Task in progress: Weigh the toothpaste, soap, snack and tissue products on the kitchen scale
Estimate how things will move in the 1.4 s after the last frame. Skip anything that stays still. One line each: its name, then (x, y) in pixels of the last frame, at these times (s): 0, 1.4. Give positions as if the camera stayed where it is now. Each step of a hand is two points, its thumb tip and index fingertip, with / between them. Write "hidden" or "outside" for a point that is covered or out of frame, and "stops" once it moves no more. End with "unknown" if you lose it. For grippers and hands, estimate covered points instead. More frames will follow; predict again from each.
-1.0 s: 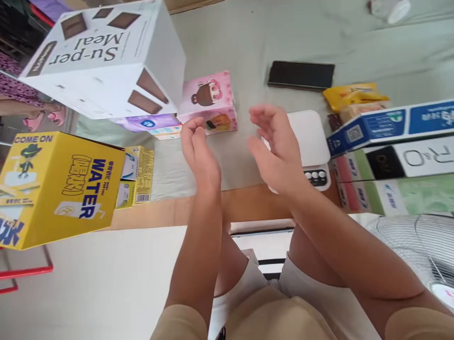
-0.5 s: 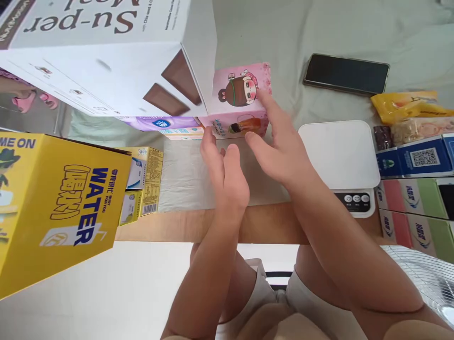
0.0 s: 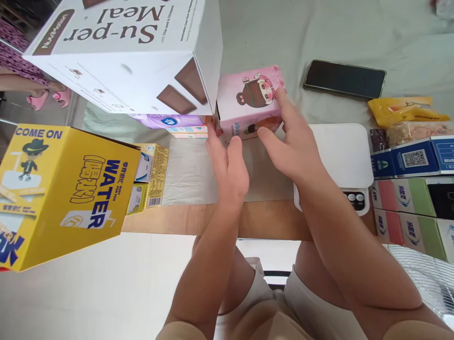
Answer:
pink cartoon box: (250, 101) outside
left hand: (235, 132)/(221, 117) (314, 169)/(299, 139)

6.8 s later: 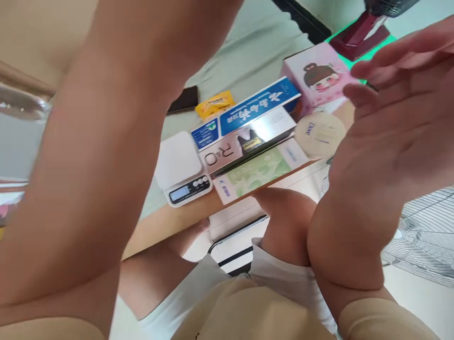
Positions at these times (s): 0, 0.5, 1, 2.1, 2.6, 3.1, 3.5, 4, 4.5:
white Su-per Meal box: hidden outside outside (135, 172) (144, 170) (155, 164) (155, 164) (155, 164) (146, 169)
right hand: (436, 71)/(399, 62) (55, 236)/(49, 224) (10, 216)/outside (162, 209)/(163, 182) (186, 241)/(183, 220) (193, 230)/(198, 212) (194, 216)/(200, 200) (195, 219)/(198, 206) (168, 209)/(162, 179)

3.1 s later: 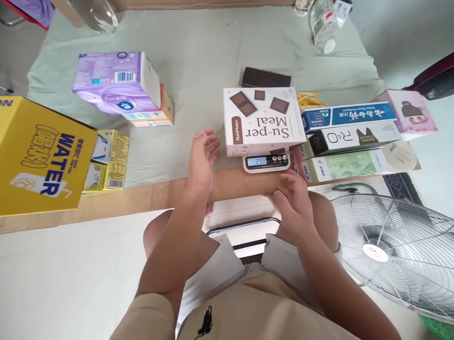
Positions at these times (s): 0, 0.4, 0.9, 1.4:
white Su-per Meal box: (263, 119) (263, 119) (263, 119) (248, 119)
left hand: (203, 132)/(214, 133) (228, 156)/(226, 148) (215, 157)/(208, 150) (204, 133)/(213, 124)
right hand: (274, 191)/(275, 177) (270, 180)/(272, 169) (273, 182)/(270, 174) (279, 159)/(290, 129)

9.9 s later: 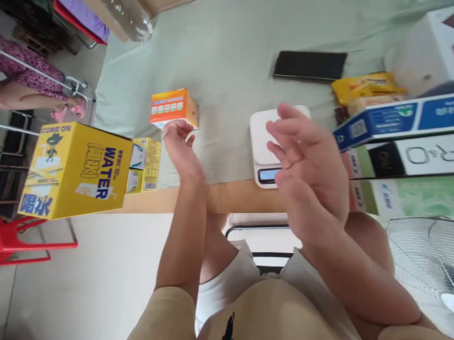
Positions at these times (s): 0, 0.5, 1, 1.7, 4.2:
orange package: (174, 110) (173, 109) (173, 109) (285, 133) hidden

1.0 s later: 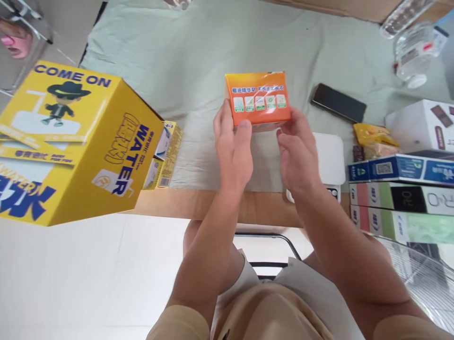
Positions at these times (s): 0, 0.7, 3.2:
orange package: (258, 100) (359, 156) outside
left hand: (251, 118)/(250, 100) (328, 154)/(312, 139) outside
right hand: (277, 140)/(278, 108) (381, 199)/(415, 163) unknown

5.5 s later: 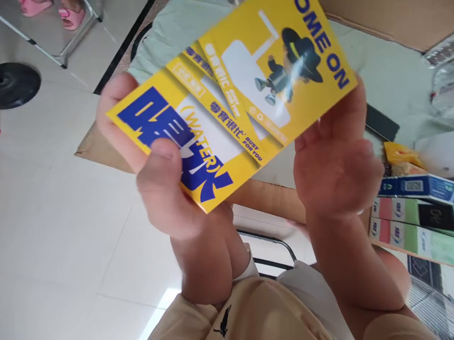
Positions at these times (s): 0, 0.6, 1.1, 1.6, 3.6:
large yellow WATER box: (234, 99) (416, 149) (422, 151) (422, 151) (441, 146)
left hand: (161, 143)/(148, 93) (372, 130)/(368, 117) (318, 103)/(335, 101) (304, 110)/(322, 111) (362, 183)/(367, 124)
right hand: (356, 148)/(332, 72) (440, 206)/(453, 169) outside (448, 217)/outside outside

